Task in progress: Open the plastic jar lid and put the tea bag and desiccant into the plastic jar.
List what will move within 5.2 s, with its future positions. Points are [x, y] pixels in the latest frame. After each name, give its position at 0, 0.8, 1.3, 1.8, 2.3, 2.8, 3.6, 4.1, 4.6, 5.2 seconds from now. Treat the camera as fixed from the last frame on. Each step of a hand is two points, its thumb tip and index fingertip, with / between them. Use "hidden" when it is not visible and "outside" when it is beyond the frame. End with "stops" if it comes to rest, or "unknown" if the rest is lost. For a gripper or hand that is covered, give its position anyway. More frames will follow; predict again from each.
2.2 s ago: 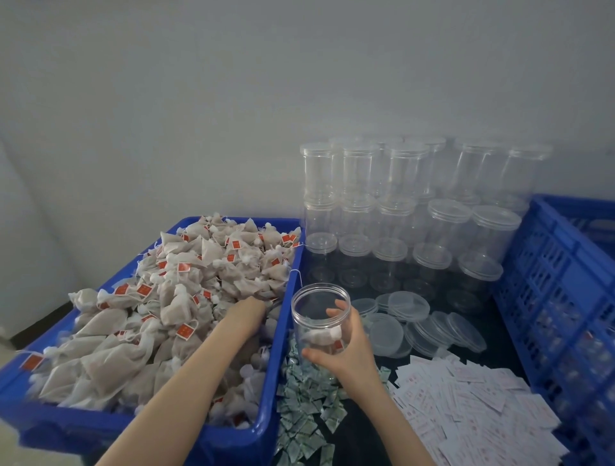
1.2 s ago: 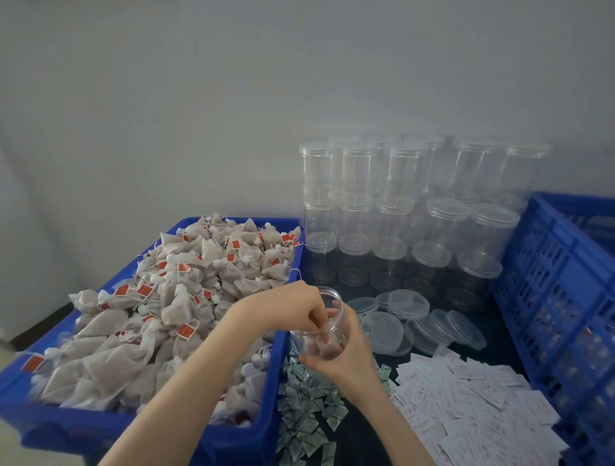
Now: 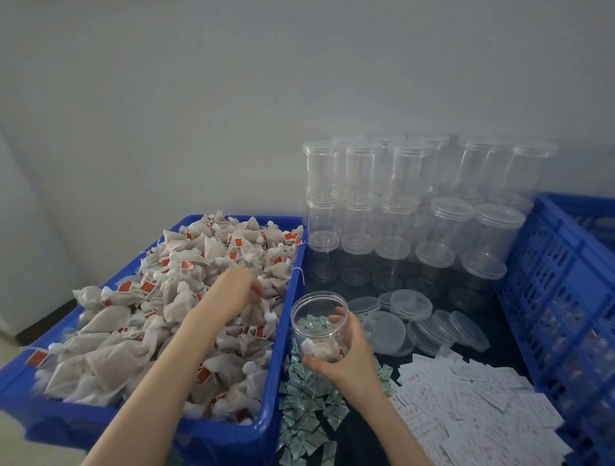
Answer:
clear plastic jar: [321, 329] [325, 329] [319, 324] [325, 327] [327, 332] [344, 335] [396, 335] [394, 343] [412, 356] [492, 368]
white tea bag with red tag: [256, 301] [326, 328] hidden hidden hidden hidden hidden hidden hidden hidden
white tea bag with red tag: hidden hidden hidden hidden [278, 275] [344, 333] [395, 337] [394, 344] [412, 355] [493, 373]
small green desiccant packet: hidden hidden hidden hidden hidden hidden hidden [354, 304] [404, 329] [479, 362]
left hand: [256, 295]/[263, 292] [324, 312]/[327, 322] [271, 304]/[275, 296] [262, 357]/[269, 347] [282, 262]/[291, 263] [337, 324]/[339, 333] [324, 364]/[324, 347] [347, 301]/[346, 301] [408, 320]/[413, 321] [438, 385]/[433, 378]
right hand: [300, 365]/[328, 312] [297, 361]/[322, 305] [301, 358]/[326, 304] [306, 363]/[332, 308] [306, 367]/[333, 314] [312, 368]/[347, 306] [366, 365]/[399, 319] [367, 375]/[398, 329] [384, 381]/[416, 328] [454, 392]/[502, 352]

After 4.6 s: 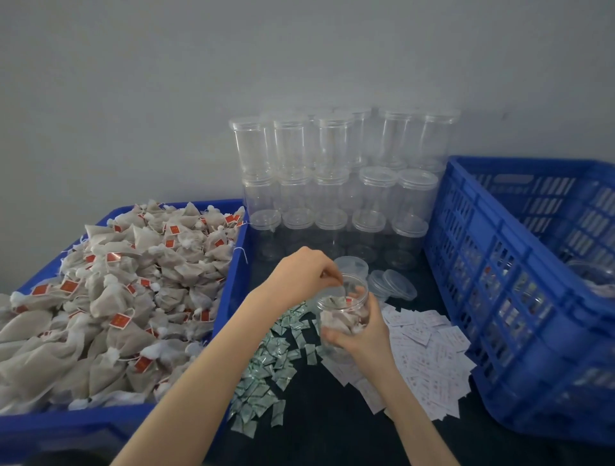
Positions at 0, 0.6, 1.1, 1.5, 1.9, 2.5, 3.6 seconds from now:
clear plastic jar: [343, 310] [409, 309] [423, 316] [418, 322] [414, 327] [405, 304] [474, 170]
white tea bag with red tag: [343, 309] [409, 313] [424, 320] [419, 327] hidden hidden hidden
small green desiccant packet: [335, 288] [399, 306] [414, 313] [410, 320] hidden hidden hidden
white printed paper slip: hidden hidden [360, 332] [370, 285] [410, 321] [401, 302] [479, 155]
left hand: [338, 280]/[343, 280] [373, 335]/[369, 329] [361, 325]/[363, 325] [365, 272]/[368, 272] [413, 308]/[415, 305] [420, 321]/[390, 245] [439, 237]/[436, 188]
right hand: [318, 336]/[346, 286] [380, 336]/[415, 295] [394, 343]/[429, 301] [389, 350]/[423, 305] [384, 357]/[412, 310] [378, 337]/[412, 284] [467, 120]/[486, 104]

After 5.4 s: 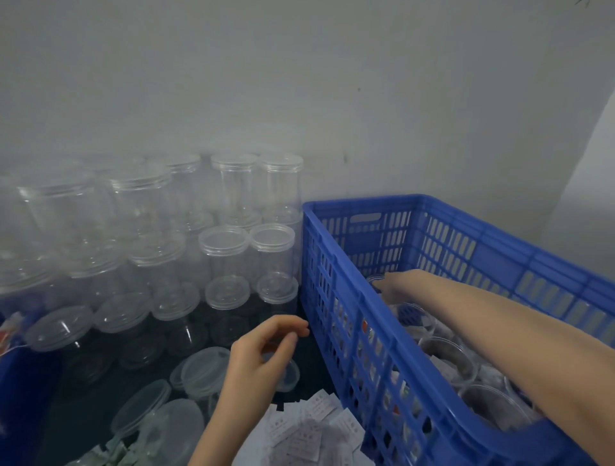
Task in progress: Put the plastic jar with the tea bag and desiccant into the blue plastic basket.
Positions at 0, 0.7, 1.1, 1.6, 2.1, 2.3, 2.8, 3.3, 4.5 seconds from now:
clear plastic jar: [274, 259] [274, 259] [274, 259] [274, 260] [262, 275] [186, 356] [163, 427] [155, 443] outside
translucent round jar lid: [272, 236] [272, 236] [272, 236] [275, 236] [261, 244] [179, 315] [148, 373] [140, 404] outside
left hand: [290, 335]/[308, 328] [217, 376]/[235, 368] [191, 397]/[209, 392] [174, 409]/[192, 404] [168, 383]/[165, 354] [162, 376]/[112, 297] [156, 410]/[136, 377] [191, 410]/[140, 404] outside/[120, 418]
right hand: [371, 300]/[377, 278] [287, 184]/[292, 175] [263, 255]/[301, 235] [255, 271]/[300, 251] [236, 294]/[281, 254] [169, 404]/[197, 314] outside/[155, 377] [109, 463]/[165, 393] outside

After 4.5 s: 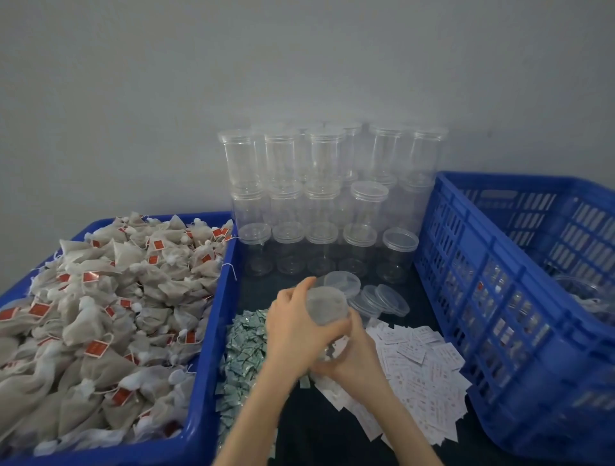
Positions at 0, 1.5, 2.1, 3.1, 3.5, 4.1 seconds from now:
clear plastic jar: [327, 334] [335, 329] [333, 331] [339, 332] [329, 322] [302, 311]
translucent round jar lid: [325, 305] [335, 300] [326, 302] [278, 261] [277, 285] [271, 290]
left hand: [349, 318]/[317, 272] [359, 320]/[309, 263] [355, 304]/[303, 268] [295, 262]/[262, 252] [288, 283]/[269, 283] [276, 246]/[275, 247]
right hand: [305, 358]/[325, 307] [311, 346]/[336, 300] [309, 350]/[340, 308] [314, 360]/[352, 309] [307, 354]/[343, 298] [277, 346]/[312, 288]

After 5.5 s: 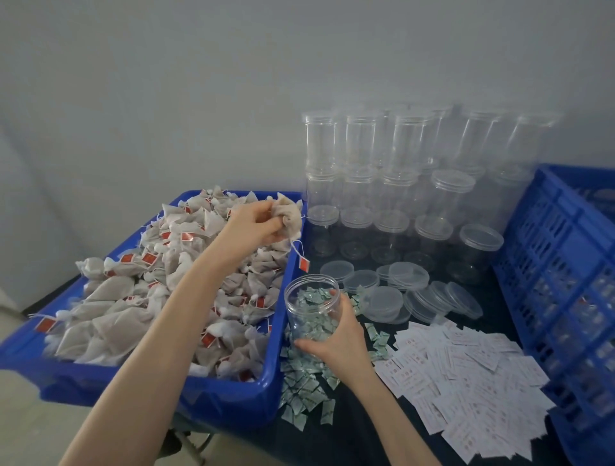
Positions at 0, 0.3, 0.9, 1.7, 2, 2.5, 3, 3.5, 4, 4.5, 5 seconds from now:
white tea bag with red tag: [287, 218] [322, 276] [319, 325] [316, 333] [316, 333] [314, 337] hidden hidden hidden hidden hidden
white tea bag with red tag: hidden hidden hidden hidden hidden [271, 273] [317, 321] [320, 321] [318, 323] hidden hidden
white tea bag with red tag: hidden hidden hidden hidden hidden hidden hidden hidden [311, 265] [326, 313] [326, 326]
left hand: [283, 219]/[293, 213] [321, 272]/[329, 260] [253, 319]/[252, 312] [230, 300]/[231, 291] [223, 298]/[223, 295] [268, 255]/[275, 241] [308, 305]/[322, 301] [224, 297]/[232, 288] [313, 252]/[317, 248] [328, 289]/[340, 295] [227, 291]/[235, 286]

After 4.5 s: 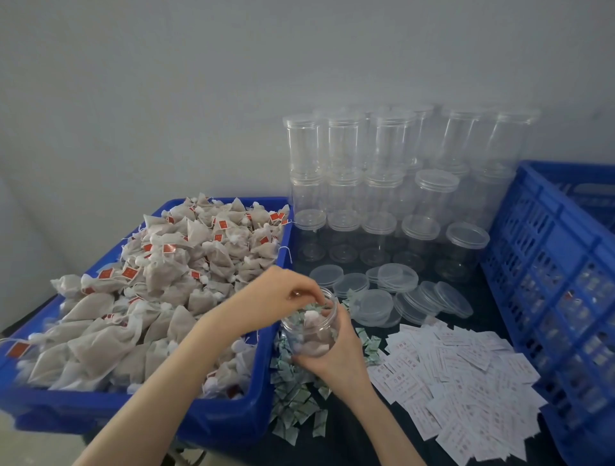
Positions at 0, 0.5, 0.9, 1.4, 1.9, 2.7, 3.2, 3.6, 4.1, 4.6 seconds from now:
clear plastic jar: [310, 326] [311, 324] [310, 325] [307, 327] [312, 325] [313, 327] [313, 327] [311, 326] [322, 326] [340, 332]
white tea bag with red tag: [313, 322] [314, 335] [314, 338] [312, 341] hidden hidden hidden hidden hidden hidden
white tea bag with red tag: hidden hidden hidden [306, 303] [316, 322] [318, 328] [318, 328] [317, 327] [325, 328] hidden
white tea bag with red tag: hidden hidden hidden hidden hidden hidden [247, 281] [300, 260] [337, 276] [345, 323]
left hand: [315, 297]/[327, 303] [213, 303]/[221, 297] [208, 296]/[217, 292] [317, 294]/[315, 285] [306, 294]/[314, 291] [241, 290]/[242, 282] [241, 274]/[242, 273] [290, 253]/[298, 251] [325, 276]/[329, 276] [331, 322]/[343, 328]
right hand: [288, 359]/[320, 300] [288, 364]/[320, 302] [288, 363]/[320, 304] [286, 363]/[317, 307] [287, 365]/[324, 303] [290, 366]/[324, 304] [288, 365]/[326, 303] [284, 365]/[325, 303] [293, 364]/[331, 301] [308, 364]/[344, 301]

